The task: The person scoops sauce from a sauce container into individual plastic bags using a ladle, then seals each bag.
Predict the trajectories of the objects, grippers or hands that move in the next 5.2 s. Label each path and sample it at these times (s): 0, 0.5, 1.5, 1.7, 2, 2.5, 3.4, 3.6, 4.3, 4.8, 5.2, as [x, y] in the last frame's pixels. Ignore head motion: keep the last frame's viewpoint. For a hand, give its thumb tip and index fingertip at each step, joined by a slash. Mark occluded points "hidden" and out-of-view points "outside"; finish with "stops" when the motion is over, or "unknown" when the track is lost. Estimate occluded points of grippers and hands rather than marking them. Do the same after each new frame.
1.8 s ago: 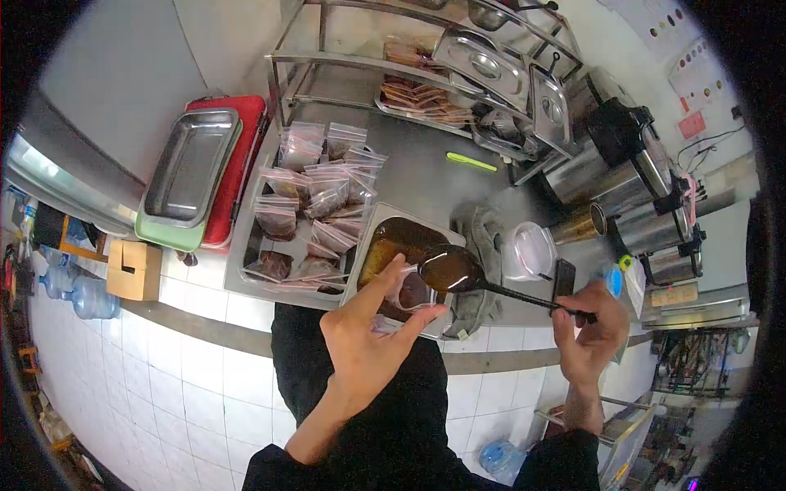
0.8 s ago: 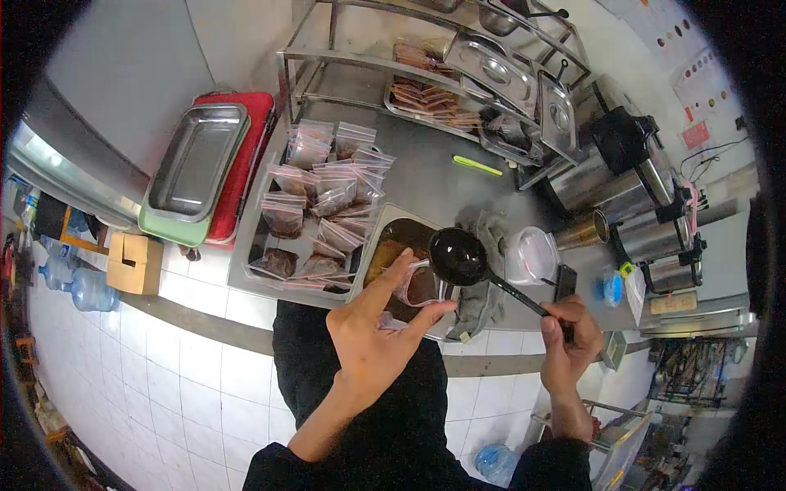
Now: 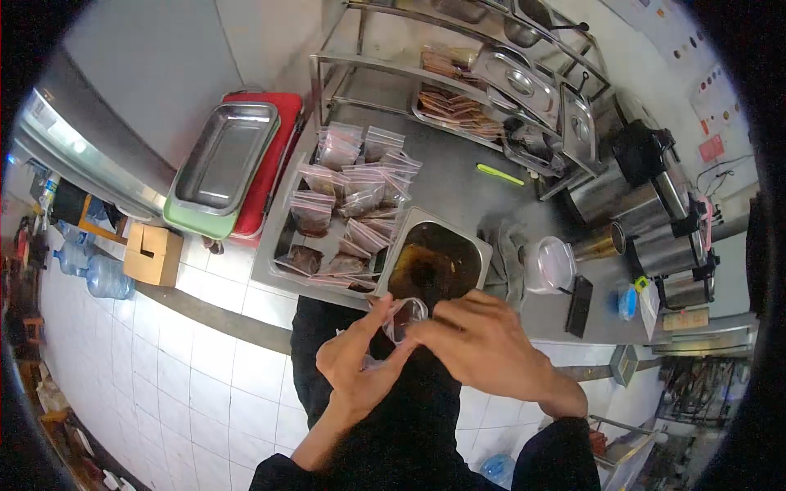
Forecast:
small clear zip bag: [404, 319] [375, 315] [338, 342] [330, 332] [322, 256] [332, 242] stops
small clear zip bag: hidden hidden hidden hidden hidden [285, 359] [370, 346] [368, 334] [349, 335] [375, 342] [363, 351]
bunch of empty zip bags: [370, 361] [301, 364] [239, 320] [229, 312] [217, 302] [275, 360] hidden hidden hidden hidden hidden
left hand: [414, 330]/[382, 294] [339, 325]/[337, 324] [319, 350]/[314, 346] [302, 333]/[301, 327] [247, 275]/[243, 261] [248, 295]/[257, 305] [370, 357]/[355, 349] [364, 365]/[362, 360] [355, 363]/[342, 374] [344, 352]/[345, 350] [382, 393]/[383, 358]
right hand: [435, 344]/[417, 328] [398, 333]/[376, 307] [332, 354]/[326, 341] [323, 334]/[319, 325] [295, 254]/[296, 251] [292, 347]/[281, 331] [370, 364]/[372, 354] [374, 376]/[379, 364] [374, 365]/[377, 359] [401, 359]/[405, 341] [396, 375]/[401, 350]

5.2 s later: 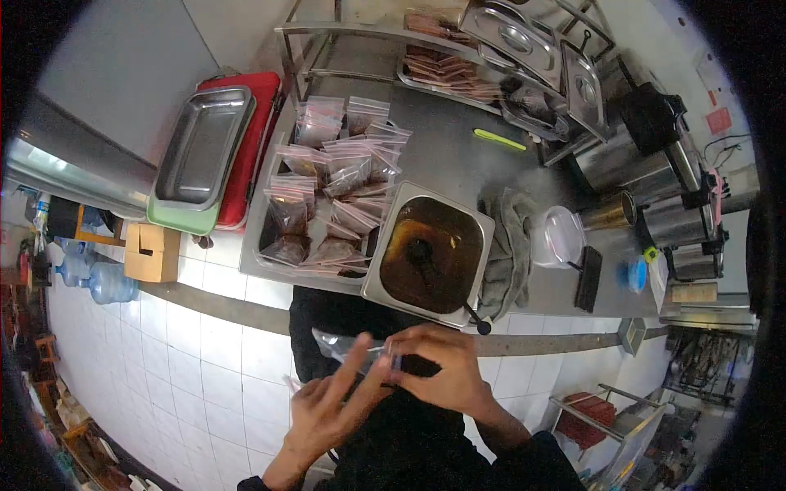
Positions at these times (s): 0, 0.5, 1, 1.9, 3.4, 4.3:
black ladle: [441, 276] [441, 276] [454, 273] [462, 305] [541, 249] [546, 266]
square steel sauce pan: [430, 255] [430, 255] [430, 255] [453, 263] [430, 263] [430, 263]
small clear zip bag: [354, 349] [368, 365] [402, 322] [445, 335] [466, 252] [474, 252]
bunch of empty zip bags: hidden hidden [368, 322] hidden [440, 280] [444, 283]
left hand: [379, 391]/[374, 357] [390, 386]/[383, 349] [420, 315]/[408, 295] [469, 350]/[448, 311] [497, 276]/[469, 218] [503, 278]/[472, 221]
right hand: [391, 372]/[395, 346] [398, 380]/[411, 356] [482, 307]/[489, 298] [496, 320]/[495, 316] [595, 294]/[604, 289] [598, 310]/[613, 312]

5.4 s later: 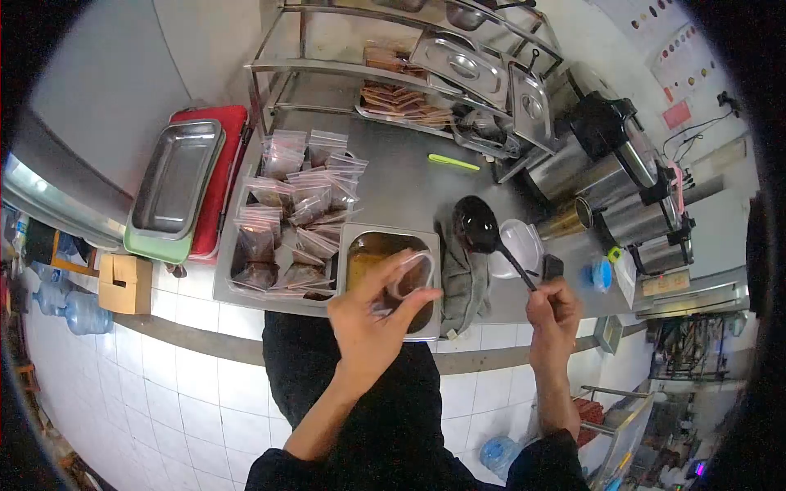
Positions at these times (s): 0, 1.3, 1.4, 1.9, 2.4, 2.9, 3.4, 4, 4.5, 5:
black ladle: [497, 245] [392, 301] [402, 297] [427, 283] [422, 297] [421, 321] [412, 311] [389, 303] [437, 300] [437, 321]
small clear zip bag: [410, 277] [342, 354] [337, 359] [327, 331] [356, 309] [346, 307] [345, 322] [298, 342] [327, 340] [364, 317]
bunch of empty zip bags: [381, 307] [316, 367] [311, 373] [300, 357] [330, 342] [322, 347] [320, 350] [280, 370] [304, 369] [339, 354]
left hand: [432, 295]/[404, 257] [359, 366]/[344, 338] [356, 370]/[339, 340] [352, 339]/[315, 302] [378, 321]/[341, 282] [365, 321]/[331, 280] [373, 326]/[328, 285] [328, 342]/[282, 314] [356, 345]/[312, 312] [392, 326]/[351, 287]
right hand: [532, 295]/[537, 297] [436, 304]/[433, 299] [451, 303]/[448, 298] [481, 297]/[482, 292] [499, 318]/[504, 306] [501, 335]/[506, 335] [481, 332]/[487, 322] [421, 312]/[423, 306] [501, 315]/[504, 306] [525, 344]/[530, 338]

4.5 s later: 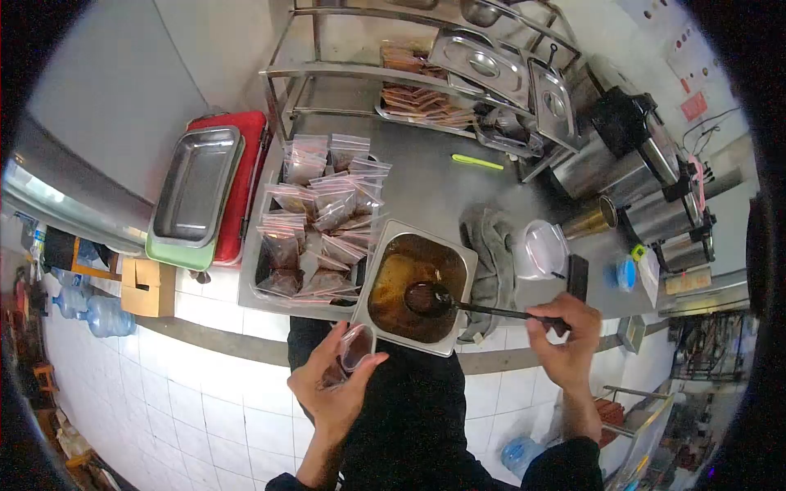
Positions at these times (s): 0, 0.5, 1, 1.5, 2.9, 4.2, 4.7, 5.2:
black ladle: [464, 307] [463, 331] [475, 303] [438, 302] stops
small clear zip bag: [354, 349] [392, 327] [393, 323] [373, 328] [220, 252] hidden hidden hidden
small clear zip bag: hidden hidden hidden hidden hidden [238, 329] [292, 299] [624, 290]
bunch of empty zip bags: [330, 378] [368, 363] [368, 357] [349, 365] hidden [240, 329] [271, 290] [561, 242]
left hand: [383, 353]/[339, 321] [419, 336]/[378, 297] [414, 333]/[373, 294] [396, 336]/[354, 301] [195, 234]/[199, 224] [194, 273]/[206, 282] [241, 235]/[265, 222] [551, 191]/[549, 204]
right hand: [528, 323]/[531, 314] [551, 354]/[556, 349] [541, 330]/[542, 322] [482, 313]/[480, 288] [221, 229]/[215, 213] [247, 307]/[238, 298] [318, 315]/[317, 304] [613, 325]/[614, 312]

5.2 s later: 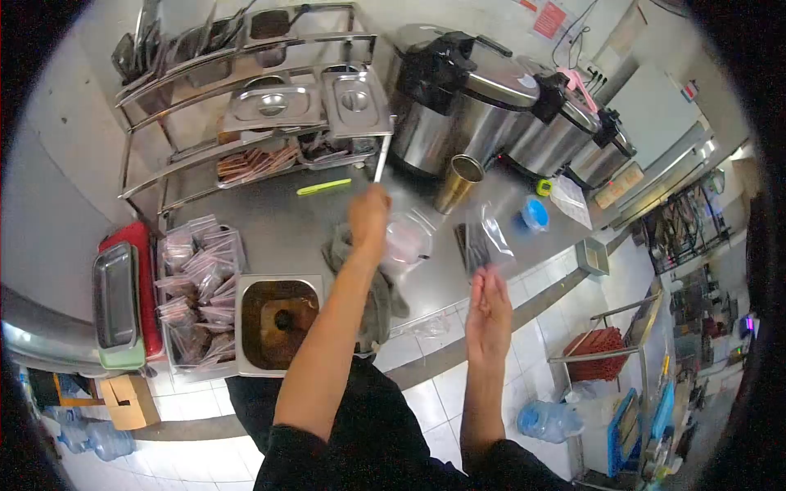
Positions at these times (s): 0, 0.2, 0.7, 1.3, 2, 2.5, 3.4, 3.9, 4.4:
black ladle: [290, 323] [290, 323] [290, 323] [290, 323] [290, 323] [290, 323] [290, 323] [291, 328] [322, 309]
square steel sauce pan: [279, 324] [279, 324] [279, 324] [279, 324] [279, 324] [279, 324] [279, 324] [280, 324] [306, 315]
small clear zip bag: [486, 241] [516, 287] [495, 288] [377, 326] [283, 321] [271, 373] [287, 427] [254, 388] [251, 347]
left hand: [370, 184]/[379, 196] [421, 191]/[412, 201] [436, 208]/[426, 189] [374, 352]/[360, 350] [310, 369]/[295, 377] [240, 384]/[224, 370] [292, 437]/[276, 408] [246, 382]/[255, 365] [240, 347]/[252, 334]
right hand: [490, 282]/[488, 269] [517, 311]/[512, 301] [494, 307]/[489, 306] [380, 348]/[385, 336] [318, 348]/[309, 335] [302, 391]/[299, 358] [287, 431]/[290, 413] [312, 342]/[323, 327] [362, 329]/[352, 316]

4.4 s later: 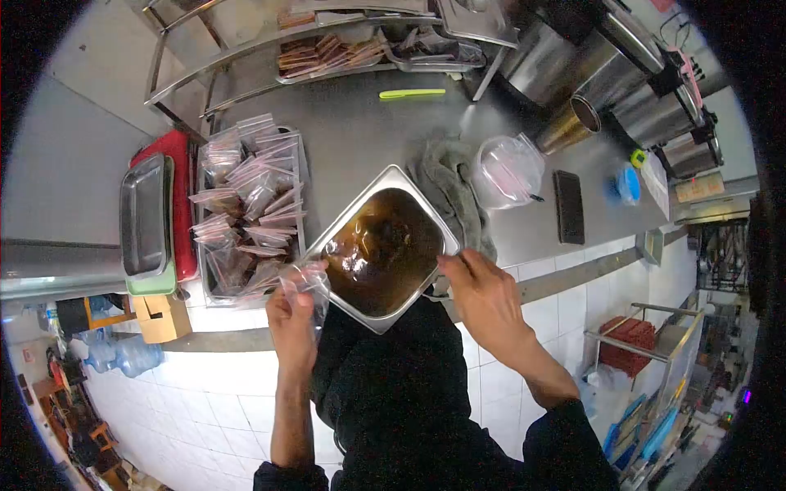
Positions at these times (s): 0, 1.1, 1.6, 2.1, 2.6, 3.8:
black ladle: [408, 245] [381, 236] [386, 240] [375, 245] [380, 234] [372, 221]
square steel sauce pan: [383, 249] [380, 254] [381, 249] [372, 248] [370, 249] [366, 226]
small clear zip bag: [308, 288] [302, 250] [309, 242] [306, 223] [307, 222] [272, 332]
left hand: [295, 290]/[311, 269] [297, 242]/[317, 233] [300, 228]/[313, 225] [312, 204]/[322, 211] [315, 219]/[324, 206] [302, 370]/[274, 289]
right hand: [454, 280]/[446, 261] [434, 277]/[410, 259] [430, 290]/[417, 269] [425, 281]/[404, 263] [430, 267]/[412, 250] [406, 233]/[402, 224]

